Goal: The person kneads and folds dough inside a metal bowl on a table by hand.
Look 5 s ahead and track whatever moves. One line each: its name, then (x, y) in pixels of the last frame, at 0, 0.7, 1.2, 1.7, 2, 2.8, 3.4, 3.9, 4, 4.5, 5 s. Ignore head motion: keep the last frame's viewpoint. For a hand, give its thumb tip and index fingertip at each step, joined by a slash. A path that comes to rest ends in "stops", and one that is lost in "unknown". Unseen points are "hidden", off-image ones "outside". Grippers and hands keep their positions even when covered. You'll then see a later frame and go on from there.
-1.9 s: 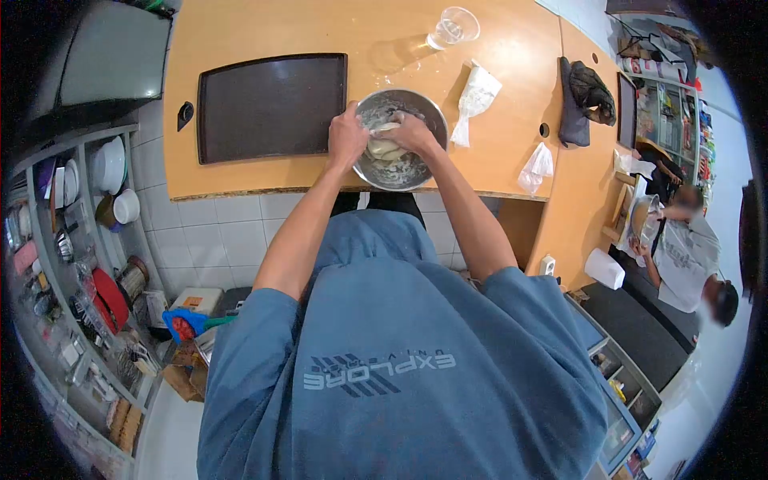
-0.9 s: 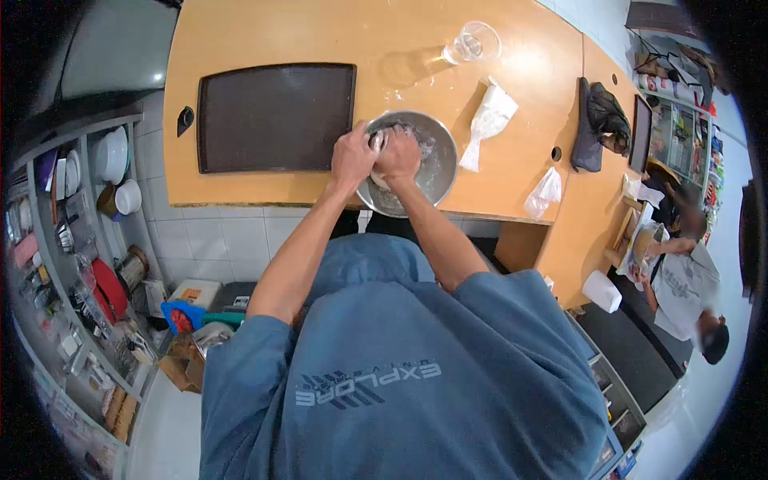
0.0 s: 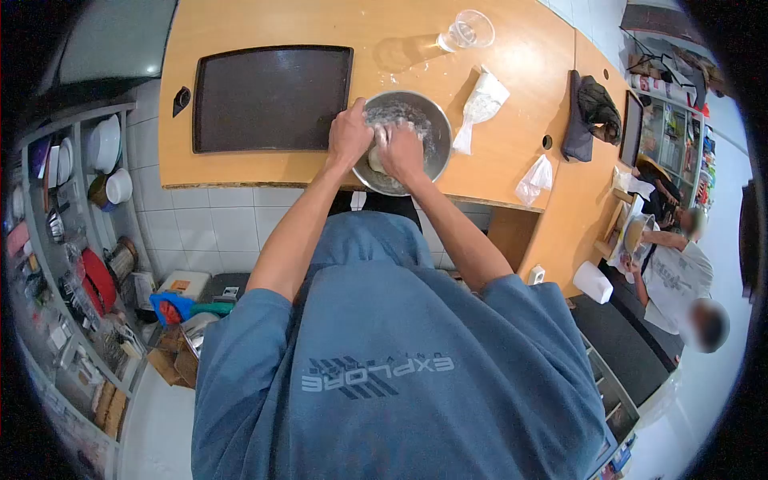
right hand: (377, 134)/(386, 130) (377, 130)/(384, 126) (384, 162)/(392, 136) (387, 123)/(399, 132) (381, 121)/(388, 122) (392, 107)/(394, 113) (377, 139)/(386, 134) (371, 135)/(381, 130) (373, 130)/(382, 126) (385, 153)/(399, 126) (384, 124)/(389, 124)

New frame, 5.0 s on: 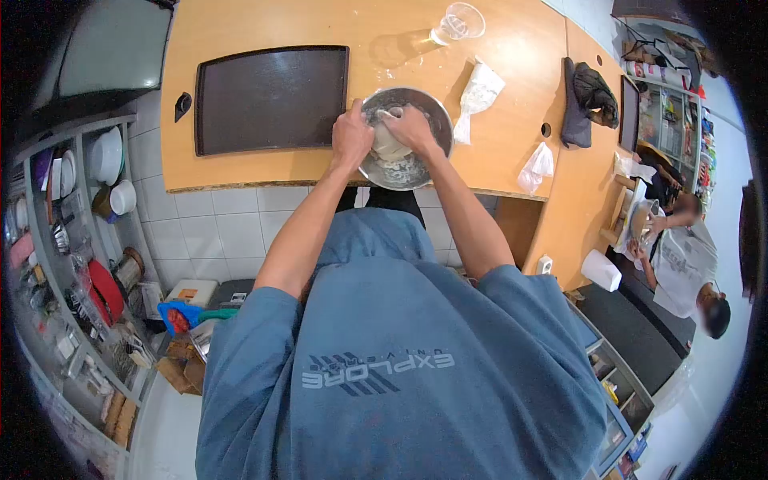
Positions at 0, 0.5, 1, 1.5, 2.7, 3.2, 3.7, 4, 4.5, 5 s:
left hand: (364, 119)/(363, 105) (362, 116)/(362, 107) (362, 118)/(361, 110) (361, 117)/(359, 108) (358, 121)/(357, 103) (361, 105)/(363, 96) (369, 104)/(372, 95) stops
right hand: (383, 117)/(388, 118) (395, 118)/(400, 124) (411, 103)/(408, 117) (381, 119)/(388, 118) (390, 139)/(388, 126) (381, 115)/(388, 111) (384, 127)/(381, 123) (382, 115)/(390, 123) (378, 114)/(385, 112) (399, 95)/(392, 108)

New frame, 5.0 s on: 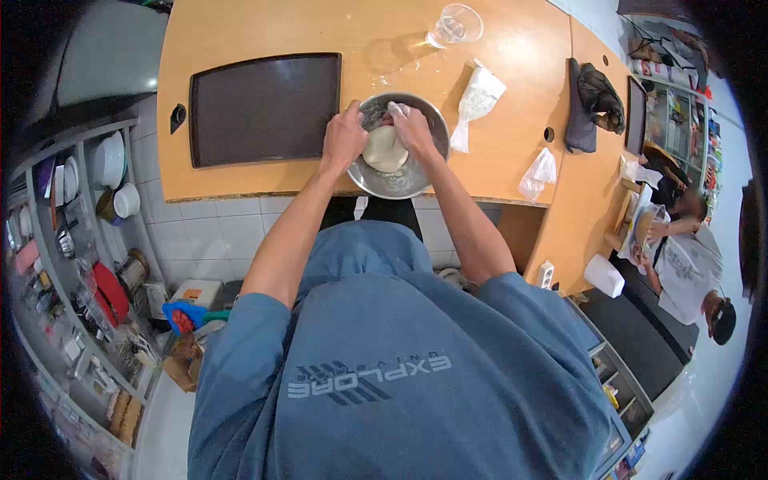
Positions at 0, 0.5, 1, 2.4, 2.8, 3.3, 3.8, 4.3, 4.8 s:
ball of dough: (385, 149) (373, 155) (375, 154) (370, 148) (368, 146) (379, 148) (384, 150) (380, 145) (371, 137)
right hand: (392, 104)/(386, 117) (374, 135)/(383, 132) (379, 128)/(385, 128) (370, 136)/(380, 129) (365, 135)/(374, 121) (383, 142)/(395, 128) (382, 143)/(386, 130) (382, 121)/(389, 123) (371, 122)/(385, 118)

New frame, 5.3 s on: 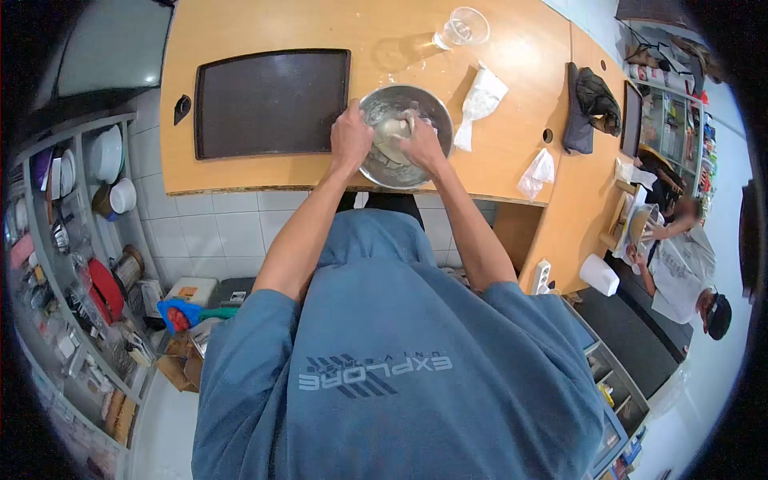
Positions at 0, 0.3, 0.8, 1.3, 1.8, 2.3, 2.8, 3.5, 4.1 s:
ball of dough: (391, 139) (389, 142) (388, 139) (382, 136) (387, 133) (391, 151) (382, 152) (389, 149) (384, 152)
right hand: (391, 138)/(400, 119) (390, 151)/(399, 125) (386, 141)/(399, 128) (379, 123)/(390, 119) (387, 122)/(394, 113) (385, 139)/(400, 132) (388, 122)/(396, 122) (402, 109)/(405, 116) (390, 123)/(399, 119)

